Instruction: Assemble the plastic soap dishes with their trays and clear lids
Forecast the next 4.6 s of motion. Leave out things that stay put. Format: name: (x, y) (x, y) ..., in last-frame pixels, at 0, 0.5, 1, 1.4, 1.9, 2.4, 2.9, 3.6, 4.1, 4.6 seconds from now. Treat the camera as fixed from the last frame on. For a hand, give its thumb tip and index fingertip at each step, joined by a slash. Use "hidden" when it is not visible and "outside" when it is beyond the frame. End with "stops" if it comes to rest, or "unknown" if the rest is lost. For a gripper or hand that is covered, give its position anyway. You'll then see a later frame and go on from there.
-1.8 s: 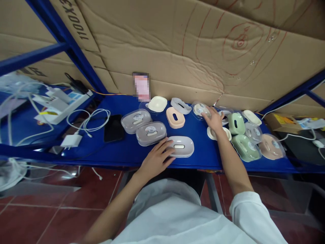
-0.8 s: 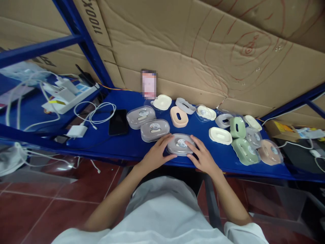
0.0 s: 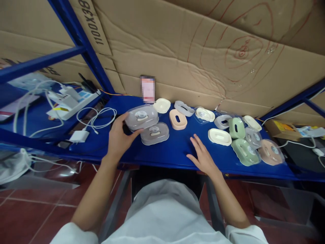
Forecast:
peach slotted soap dish: (178, 119) (177, 118) (188, 133) (179, 145) (185, 139) (194, 135) (189, 140) (185, 144) stops
cream oval tray: (219, 137) (219, 137) (219, 137) (220, 136) (198, 139) (196, 139) (189, 141) (185, 145) hidden hidden
clear lid with sticker: (204, 117) (204, 117) (204, 117) (203, 120) (203, 120) (203, 120) (203, 120) (196, 127) (185, 141) (184, 142)
left hand: (142, 129)/(128, 113) (139, 129)/(124, 110) (182, 146)/(190, 141) (177, 155)/(182, 153) (184, 147)/(188, 143) (192, 148)/(199, 142) (183, 151)/(185, 146) (177, 153)/(179, 146) (177, 152)/(177, 139) (176, 151)/(177, 142)
right hand: (188, 155)/(191, 137) (177, 133)/(175, 123) (199, 123)/(198, 117) (206, 129)/(207, 121) (208, 149)/(207, 138) (201, 148)/(204, 135) (204, 138)/(200, 132) (199, 132)/(197, 126) (190, 153)/(184, 144) (189, 155)/(185, 146)

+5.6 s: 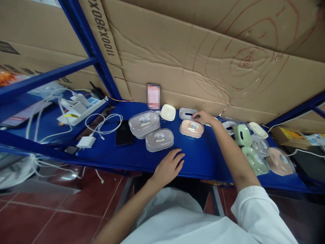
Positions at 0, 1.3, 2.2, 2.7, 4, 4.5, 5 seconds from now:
peach slotted soap dish: (191, 129) (193, 115) stops
clear lid with sticker: (192, 126) (193, 113) stops
grey slotted soap dish: (187, 114) (186, 150) (190, 146) (189, 151) stops
cream oval tray: hidden (206, 127) (190, 148) (189, 151) (187, 152) hidden hidden
clear lid with sticker: (158, 113) (158, 113) (158, 113) (158, 113) (172, 110) (189, 149) (189, 149)
cream oval tray: (168, 113) (168, 113) (168, 113) (168, 113) (179, 126) stops
left hand: (182, 161)/(185, 155) (183, 160)/(185, 156) (185, 156)/(191, 152) (183, 163)/(190, 157) (174, 181)/(183, 170) unknown
right hand: (193, 118)/(192, 119) (204, 135)/(200, 130) (197, 157)/(193, 151) (167, 122)/(160, 116) (175, 124)/(176, 109) (195, 163)/(194, 149) (193, 164)/(191, 150)

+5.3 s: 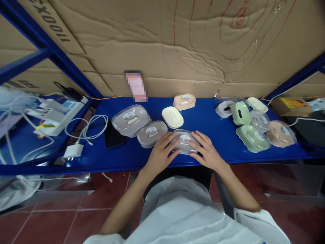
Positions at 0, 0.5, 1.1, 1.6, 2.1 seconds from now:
grey slotted soap dish: (183, 142) (183, 142) (184, 143) (185, 143) (204, 124)
clear lid with sticker: (184, 140) (183, 139) (184, 139) (185, 140) (205, 121)
left hand: (179, 150)/(182, 138) (179, 151)/(182, 140) (179, 150)/(183, 141) (179, 150)/(184, 142) (186, 145)/(189, 133)
right hand: (191, 154)/(186, 141) (192, 153)/(187, 140) (190, 153)/(190, 138) (190, 154)/(190, 140) (206, 132)/(208, 121)

